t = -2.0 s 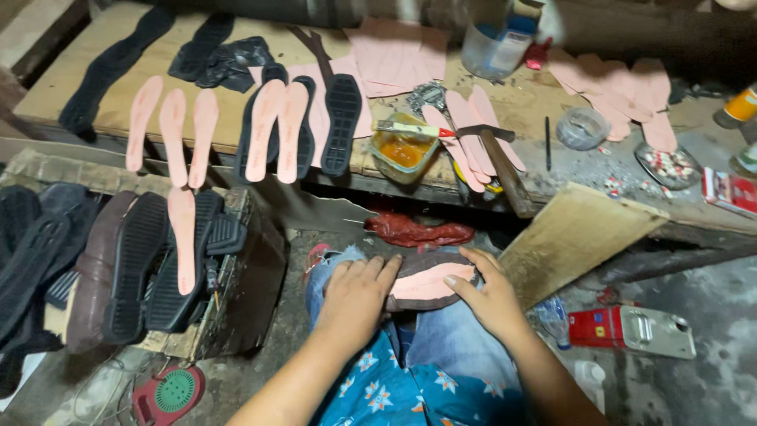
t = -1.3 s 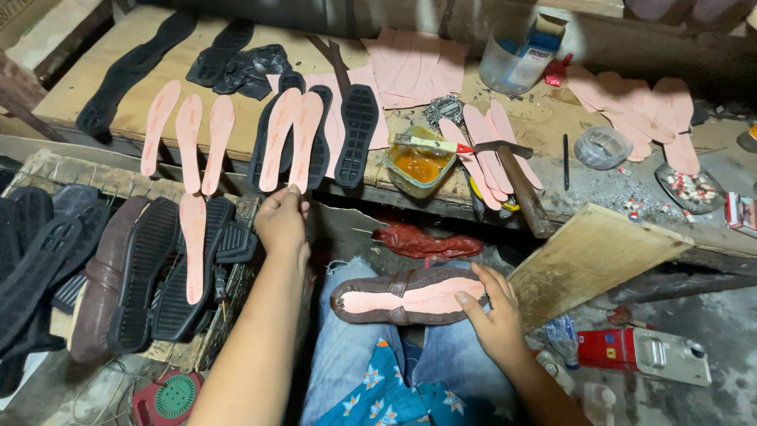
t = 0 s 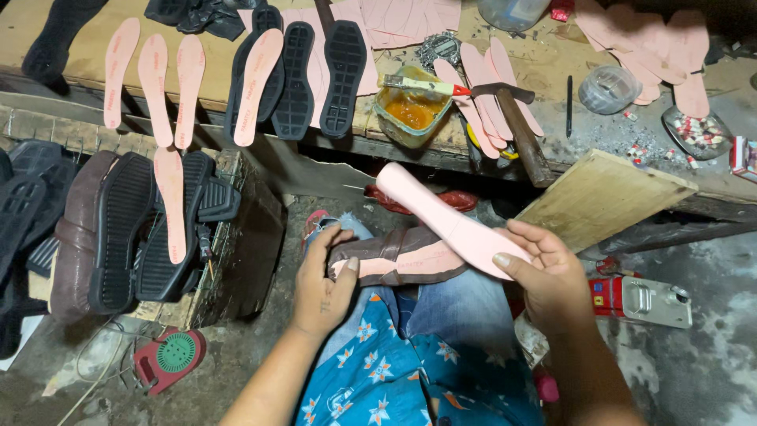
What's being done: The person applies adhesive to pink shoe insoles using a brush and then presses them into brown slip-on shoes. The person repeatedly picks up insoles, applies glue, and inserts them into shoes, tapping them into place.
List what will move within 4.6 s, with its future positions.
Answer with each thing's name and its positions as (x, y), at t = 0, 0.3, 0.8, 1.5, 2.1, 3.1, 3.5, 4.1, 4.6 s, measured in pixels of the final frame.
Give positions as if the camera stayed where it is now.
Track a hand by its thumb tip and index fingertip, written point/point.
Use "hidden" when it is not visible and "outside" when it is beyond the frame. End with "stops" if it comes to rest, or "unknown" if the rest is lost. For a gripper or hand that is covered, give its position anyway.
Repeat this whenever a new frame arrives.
pink insole: (452, 225) (426, 257) (402, 263) (402, 262) (402, 260) (409, 250) (409, 250) (410, 273) (421, 264)
left hand: (351, 262)/(337, 229) (361, 281)/(342, 236) (353, 275)/(346, 238) (353, 278)/(344, 236) (341, 261)/(346, 236) (340, 258)/(345, 235) (341, 259)/(345, 236) (384, 287)/(358, 247) (392, 277)/(364, 249)
right hand: (506, 261)/(511, 231) (480, 250)/(473, 243) (455, 247)/(448, 244) (454, 247)/(446, 243) (452, 246)/(445, 242) (478, 245)/(477, 250) (473, 247)/(477, 251) (414, 281)/(451, 218) (447, 262)/(445, 225)

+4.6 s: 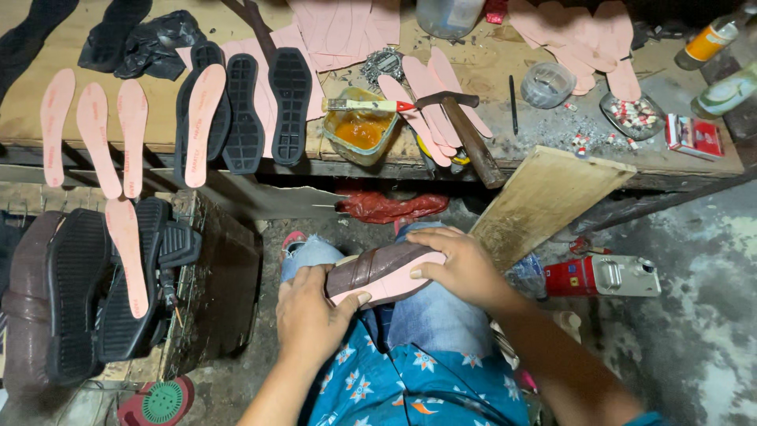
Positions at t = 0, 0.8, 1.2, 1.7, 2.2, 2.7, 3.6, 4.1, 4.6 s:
pink insole: (386, 285) (373, 261) (372, 260) (375, 260) (368, 266) (382, 264) (382, 260) (388, 261) (404, 260)
hammer with wooden handle: (466, 134) (493, 107) (464, 274) (417, 294) (414, 281) (384, 286) (373, 291) (436, 264) (483, 260)
left hand: (365, 297)/(333, 273) (326, 267)/(303, 263) (324, 260)/(318, 259) (326, 261)/(319, 260) (325, 264)/(321, 262) (337, 279)/(317, 250) (341, 299)/(319, 249) (367, 301)/(360, 245) (372, 302)/(401, 236)
right hand: (417, 274)/(410, 238) (487, 159)/(498, 135) (440, 299)/(444, 289) (424, 321)/(438, 300) (410, 310)/(429, 292) (385, 319)/(403, 303) (374, 320)/(387, 290) (444, 296)/(446, 258) (489, 292)/(497, 254)

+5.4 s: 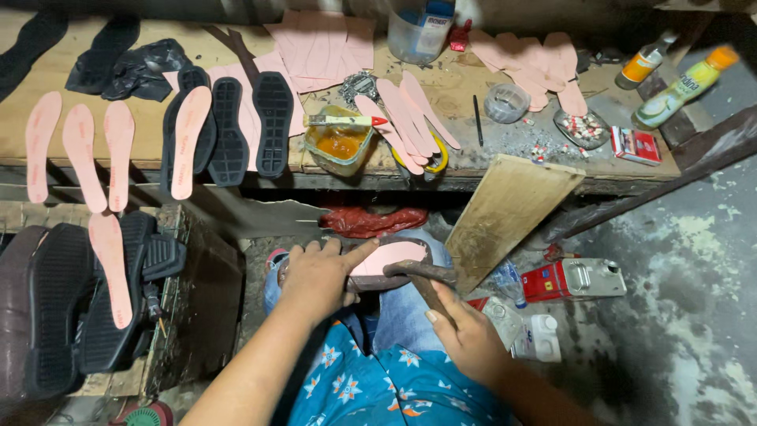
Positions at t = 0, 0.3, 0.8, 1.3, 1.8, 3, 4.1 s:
brown slip-on shoe on a last: (364, 265) (363, 270) (361, 272) (348, 279) (336, 263) (363, 263) (337, 219)
pink insole: (375, 260) (370, 268) (376, 270) (352, 282) (341, 258) (367, 259) hidden
hammer with wooden handle: (428, 291) (421, 266) (484, 234) (441, 134) (441, 122) (428, 225) (446, 140)
left hand: (350, 301)/(376, 241) (350, 302)/(372, 240) (347, 302)/(364, 242) (336, 304)/(315, 258) (331, 294)/(310, 240) (349, 294)/(337, 236) (308, 237)/(338, 214)
right hand: (431, 317)/(436, 282) (435, 301)/(430, 262) (480, 267)/(496, 227) (443, 160)/(451, 132) (446, 146)/(453, 119) (422, 250)/(434, 226) (380, 293)/(372, 248)

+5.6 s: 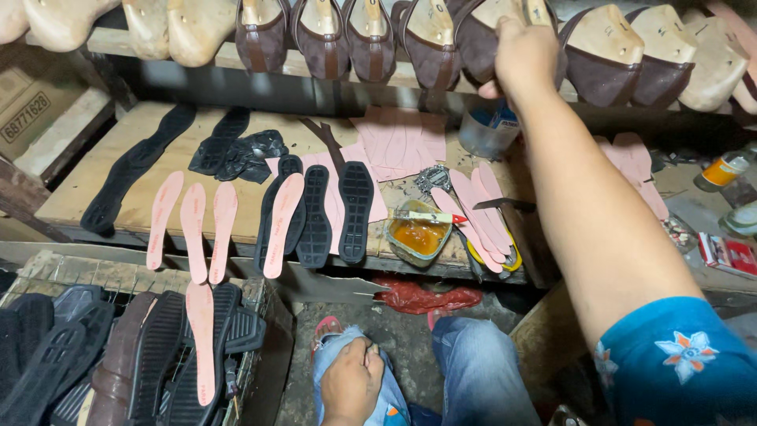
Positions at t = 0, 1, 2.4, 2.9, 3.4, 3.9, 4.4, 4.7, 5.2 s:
brown slip-on shoe on a last: (487, 41) (460, 356) (430, 382) (435, 400) (434, 380) (432, 376) stops
pink insole: (282, 224) (282, 224) (314, 215) (459, 359) (446, 365) (437, 375) (436, 375) (435, 375) (428, 370)
left hand: (374, 352)/(369, 345) (420, 388)/(416, 328) (279, 286)/(287, 279) (383, 375)/(379, 348) (387, 404)/(369, 354) (375, 402)/(365, 355) (374, 397)/(365, 356) (373, 397)/(364, 356) (371, 387)/(364, 352)
right hand: (502, 19)/(502, 40) (528, 333)/(512, 313) (488, 371)/(494, 338) (519, 358)/(511, 349) (504, 356)/(498, 346) (490, 360)/(484, 350) (489, 362)/(484, 352) (486, 363)/(482, 352) (499, 353)/(498, 346)

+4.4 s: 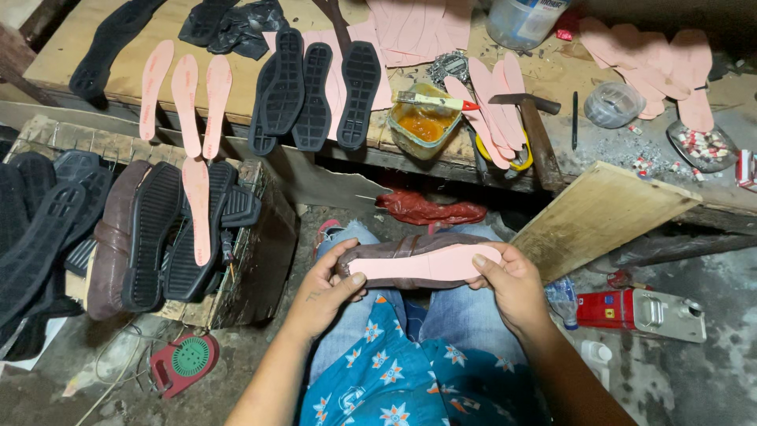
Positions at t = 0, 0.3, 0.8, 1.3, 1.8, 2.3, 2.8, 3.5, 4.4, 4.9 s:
hammer with wooden handle: (537, 137) (537, 137) (537, 137) (537, 137) (537, 137) (537, 137) (537, 137) (534, 128) (453, 280) (446, 277)
pink insole: (425, 265) (424, 266) (419, 260) (418, 261) (417, 260) (407, 272) (404, 268) (418, 263) (420, 252) (416, 250)
left hand: (362, 278)/(357, 244) (361, 278)/(356, 244) (359, 270)/(356, 240) (357, 271)/(354, 241) (360, 272)/(357, 244) (389, 274)/(348, 252) (373, 275)/(356, 250) (371, 272)/(346, 241) (377, 253)/(363, 238) (378, 249)/(365, 235)
right hand: (479, 259)/(476, 250) (477, 260)/(474, 251) (491, 252)/(491, 247) (483, 254)/(485, 257) (479, 255)/(493, 244) (413, 279)/(435, 235) (414, 276)/(430, 234) (527, 147)/(543, 133) (442, 296)/(453, 295) (449, 309)/(458, 311)

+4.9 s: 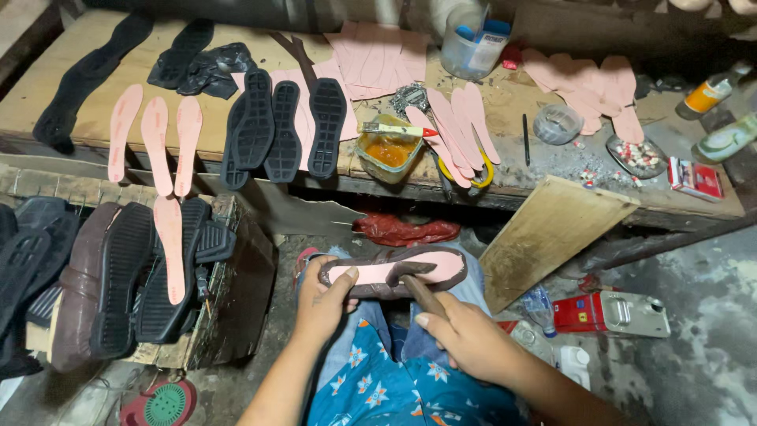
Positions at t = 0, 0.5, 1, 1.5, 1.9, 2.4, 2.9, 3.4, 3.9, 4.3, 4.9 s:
hammer with wooden handle: (422, 293) (450, 301) (375, 296) (375, 283) (414, 279) (478, 271) (474, 275) (451, 308) (420, 307) (401, 301) (453, 311)
left hand: (355, 272)/(341, 259) (354, 280)/(339, 265) (362, 287)/(330, 265) (363, 283)/(330, 265) (359, 286)/(328, 263) (353, 281)/(328, 261) (351, 275)/(329, 260) (351, 276)/(328, 257) (356, 273)/(333, 257) (342, 272)/(334, 259) (343, 274)/(334, 261)
right hand: (427, 325)/(436, 326) (434, 312)/(426, 292) (371, 319)/(369, 290) (376, 315)/(388, 312) (413, 309)/(413, 283) (470, 297)/(477, 299) (468, 302)/(471, 299) (443, 330)/(454, 308) (419, 325)/(437, 311) (398, 323)/(405, 299) (427, 311)/(426, 301)

